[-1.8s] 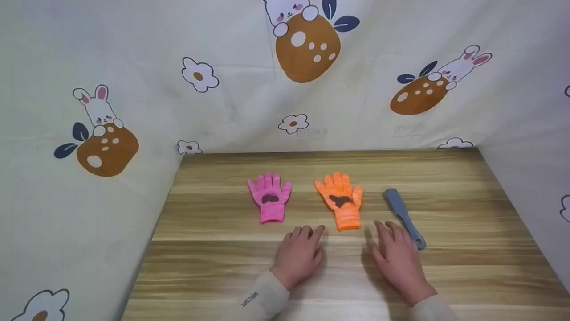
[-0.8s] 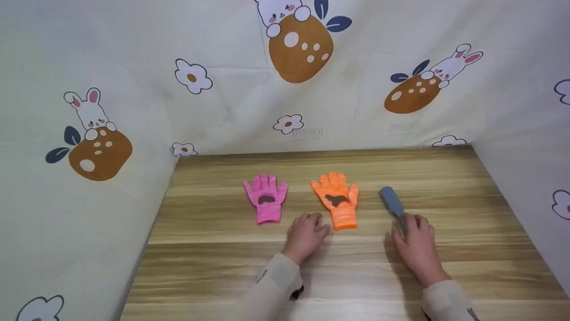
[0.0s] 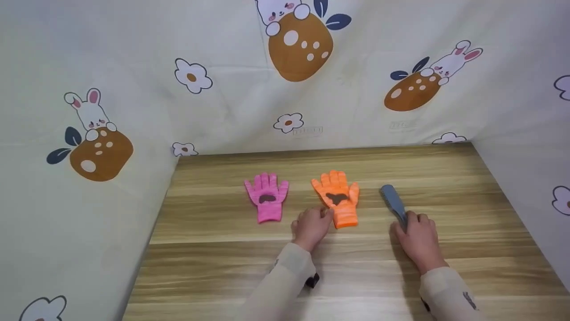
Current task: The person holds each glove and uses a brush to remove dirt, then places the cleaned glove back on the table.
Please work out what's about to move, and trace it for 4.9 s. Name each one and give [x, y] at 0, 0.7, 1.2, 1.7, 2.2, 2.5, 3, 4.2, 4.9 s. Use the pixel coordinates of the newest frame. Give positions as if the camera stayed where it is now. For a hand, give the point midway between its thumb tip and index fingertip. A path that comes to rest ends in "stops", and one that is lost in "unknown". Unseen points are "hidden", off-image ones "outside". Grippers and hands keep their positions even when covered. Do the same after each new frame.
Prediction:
orange knit glove: [338, 199] [338, 199] [338, 199] [339, 199] [338, 199] [338, 200] [332, 205] [340, 214] [343, 219]
gray-blue brush: [398, 208] [397, 207] [396, 206] [396, 207] [396, 207] [396, 208] [395, 210] [373, 208] [347, 209]
left hand: [326, 211] [326, 207] [326, 209] [327, 207] [325, 206] [324, 206] [320, 207] [330, 211] [337, 204]
right hand: [400, 221] [401, 221] [400, 220] [400, 220] [401, 221] [402, 222] [401, 225] [375, 223] [348, 224]

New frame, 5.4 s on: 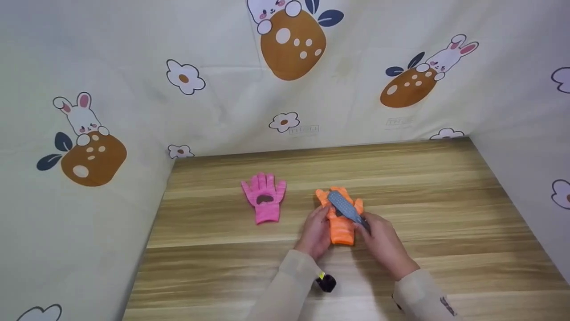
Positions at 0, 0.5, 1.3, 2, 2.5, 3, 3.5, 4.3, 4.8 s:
gray-blue brush: [348, 210] [355, 210] [345, 206] [347, 211] [352, 211] [354, 209] [339, 207] [333, 204] [341, 204]
right hand: [352, 224] [358, 225] [348, 222] [353, 226] [359, 225] [359, 223] [342, 224] [340, 218] [349, 219]

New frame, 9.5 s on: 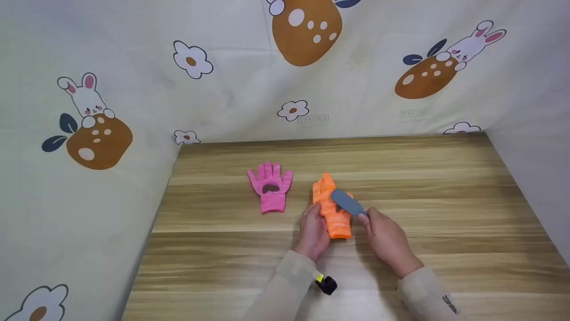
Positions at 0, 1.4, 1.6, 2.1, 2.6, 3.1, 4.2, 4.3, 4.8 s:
gray-blue brush: [352, 206] [354, 204] [353, 204] [355, 200] [340, 207] [351, 205] [340, 205] [344, 206] [355, 207]

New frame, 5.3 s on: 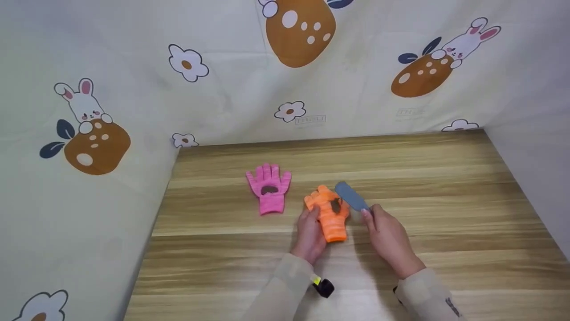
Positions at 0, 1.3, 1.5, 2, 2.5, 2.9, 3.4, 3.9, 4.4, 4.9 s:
gray-blue brush: [355, 200] [353, 208] [358, 208] [351, 200] [344, 207] [354, 210] [360, 211] [363, 210] [342, 210] [353, 214]
right hand: [360, 218] [361, 225] [365, 224] [355, 218] [352, 222] [362, 226] [368, 229] [370, 227] [351, 226] [361, 230]

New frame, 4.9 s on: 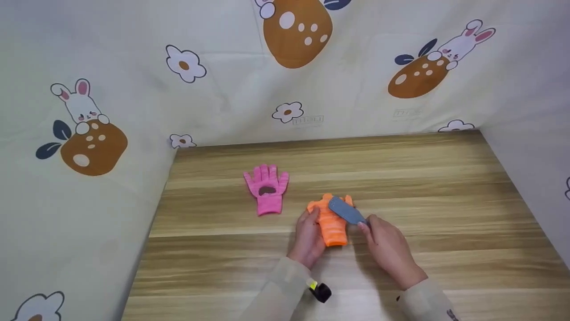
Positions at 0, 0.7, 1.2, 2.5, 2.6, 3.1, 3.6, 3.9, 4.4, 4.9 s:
gray-blue brush: [350, 214] [359, 215] [350, 210] [358, 216] [360, 214] [343, 211] [350, 214] [352, 215] [357, 217] [362, 217]
right hand: [359, 230] [369, 231] [358, 227] [368, 231] [368, 229] [354, 228] [358, 231] [361, 232] [366, 234] [371, 233]

